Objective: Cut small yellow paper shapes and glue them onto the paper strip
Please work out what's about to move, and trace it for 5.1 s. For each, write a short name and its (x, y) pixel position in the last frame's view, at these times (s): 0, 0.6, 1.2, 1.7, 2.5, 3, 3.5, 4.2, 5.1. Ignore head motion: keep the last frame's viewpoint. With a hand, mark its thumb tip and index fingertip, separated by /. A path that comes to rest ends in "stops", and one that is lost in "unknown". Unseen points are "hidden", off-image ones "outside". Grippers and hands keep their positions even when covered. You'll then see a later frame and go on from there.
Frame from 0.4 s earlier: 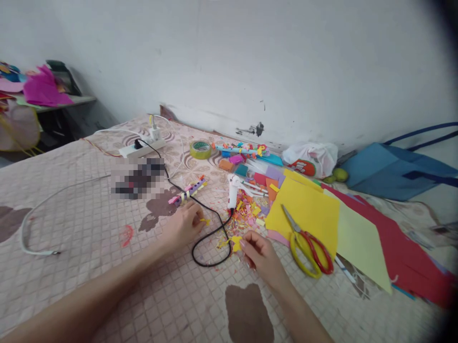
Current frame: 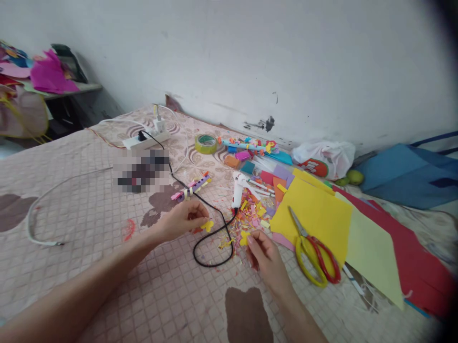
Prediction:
paper strip decorated with flowers: (191, 189) (191, 189) (191, 189) (191, 189) (191, 189) (193, 185) (192, 182) (191, 191) (177, 191)
yellow paper flower: (244, 238) (238, 233) (216, 221) (213, 223) (195, 219) stops
yellow paper flower: (208, 226) (217, 230) (213, 223) (213, 224) (195, 222) stops
left hand: (210, 221)/(208, 221) (217, 229)/(212, 225) (216, 222)/(212, 217) (215, 223)/(211, 222) (179, 203)/(180, 204) (188, 194)/(190, 189) (189, 185)/(186, 182) (185, 194)/(188, 197) (175, 196)/(175, 197)
right hand: (249, 237)/(249, 248) (242, 236)/(242, 242) (227, 221)/(226, 222) unknown

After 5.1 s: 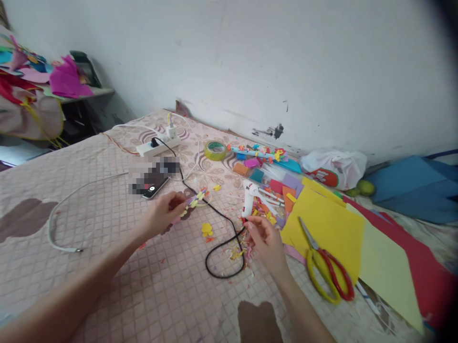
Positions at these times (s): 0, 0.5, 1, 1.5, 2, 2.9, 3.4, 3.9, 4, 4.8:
white hot glue gun: (250, 192) (256, 192) (262, 191) (264, 194) (253, 209) (251, 222) (250, 224) (249, 227) stops
yellow paper flower: (207, 229) (207, 229) (208, 229) (203, 211) (205, 208) (205, 205) (204, 215) stops
left hand: (188, 205)/(188, 205) (186, 204)/(184, 196) (207, 227)/(207, 229) (206, 210)/(203, 215) (208, 208)/(202, 209) (199, 208)/(205, 205) (195, 216)/(206, 215) (194, 217)/(203, 216) (195, 217)/(201, 214) (195, 216)/(198, 216)

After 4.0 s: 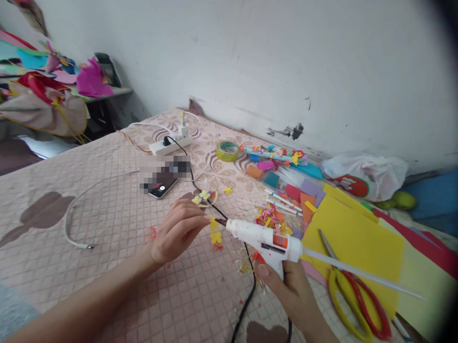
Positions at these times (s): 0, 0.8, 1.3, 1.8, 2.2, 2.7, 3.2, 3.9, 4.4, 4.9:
white hot glue gun: (266, 242) (263, 241) (263, 239) (277, 215) (279, 216) (279, 216) (279, 216) (278, 216) (277, 211) (269, 212)
yellow paper flower: (214, 223) (213, 223) (213, 220) (215, 202) (218, 200) (219, 201) (219, 200) (216, 195) (216, 190) (210, 178)
left hand: (204, 224)/(211, 223) (204, 222)/(208, 224) (203, 220)/(206, 222) (212, 199)/(216, 186) (214, 199)/(222, 182) (215, 198)/(225, 180) (218, 198)/(226, 181) (214, 194)/(220, 181) (216, 189)/(221, 178) (209, 181)/(214, 176)
right hand: (258, 264)/(256, 267) (256, 262)/(262, 280) (259, 258)/(255, 258) (273, 233)/(275, 244) (275, 234)/(276, 243) (274, 234)/(274, 240) (275, 235)/(274, 241) (274, 235)/(275, 241) (270, 222)/(271, 223) (264, 224)/(265, 221)

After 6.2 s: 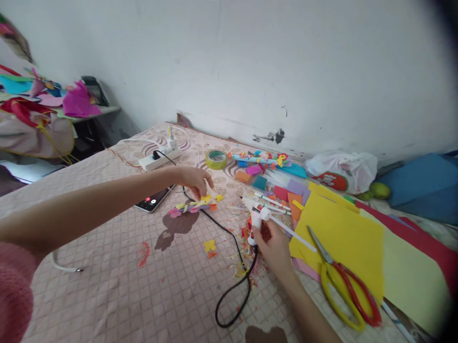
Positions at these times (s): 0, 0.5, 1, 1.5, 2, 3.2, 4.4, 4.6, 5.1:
white hot glue gun: (256, 212) (256, 213) (256, 212) (256, 214) (255, 213) (277, 219) (250, 238) (250, 240) (247, 244)
yellow paper flower: (210, 245) (210, 245) (210, 245) (210, 245) (210, 245) (211, 246) (202, 222) (202, 232) (199, 231)
left hand: (206, 198)/(214, 191) (206, 199)/(216, 192) (210, 202)/(218, 193) (210, 202)/(216, 193) (212, 201)/(210, 192) (204, 249)/(215, 249) (199, 225)/(198, 225) (192, 231)/(198, 231) (191, 231)/(196, 231)
right hand: (255, 227)/(257, 223) (254, 227)/(256, 221) (254, 227)/(256, 220) (254, 228)/(256, 221) (254, 228)/(256, 220) (277, 238)/(274, 233) (248, 256)/(248, 275) (247, 258)/(244, 276) (244, 261)/(246, 285)

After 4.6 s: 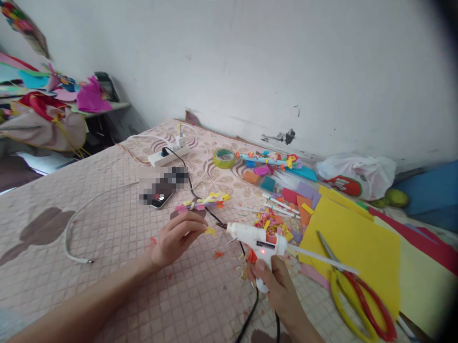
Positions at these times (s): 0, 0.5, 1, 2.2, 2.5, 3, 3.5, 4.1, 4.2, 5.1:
white hot glue gun: (259, 242) (255, 246) (254, 245) (263, 237) (265, 235) (266, 234) (267, 233) (268, 232) (269, 231) (260, 214)
yellow paper flower: (210, 231) (207, 230) (207, 230) (207, 202) stops
left hand: (201, 229)/(207, 230) (200, 229)/(205, 230) (200, 229)/(205, 228) (204, 204)/(201, 205) (206, 203)/(204, 204) (205, 203)/(203, 203) (205, 205)/(206, 195) (200, 202)/(200, 188) (194, 199)/(194, 186) (191, 241)/(194, 243)

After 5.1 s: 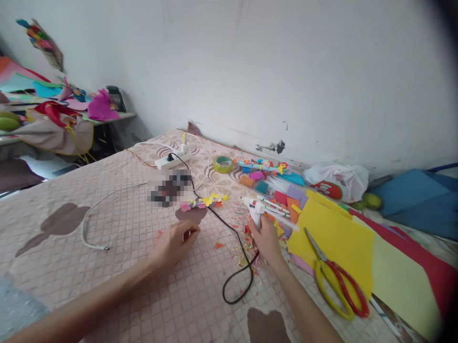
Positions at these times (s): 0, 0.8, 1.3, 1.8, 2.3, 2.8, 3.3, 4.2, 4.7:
white hot glue gun: (255, 210) (253, 205) (250, 206) (247, 206) (247, 206) (247, 206) (247, 206) (252, 201) (270, 207)
left hand: (196, 232)/(198, 234) (194, 213)/(196, 215) (205, 203)/(207, 198) (203, 202)/(206, 199) (205, 201)/(207, 201) (205, 201)/(206, 203) (200, 196)/(201, 192) (192, 200)/(194, 201) (222, 188)/(223, 189)
right hand: (250, 220)/(252, 223) (251, 220)/(255, 217) (249, 219)/(253, 216) (240, 225)/(239, 224) (215, 204)/(212, 202) (228, 229)/(222, 230) (257, 246)/(254, 248) (250, 212)/(254, 218) (263, 221)/(262, 224)

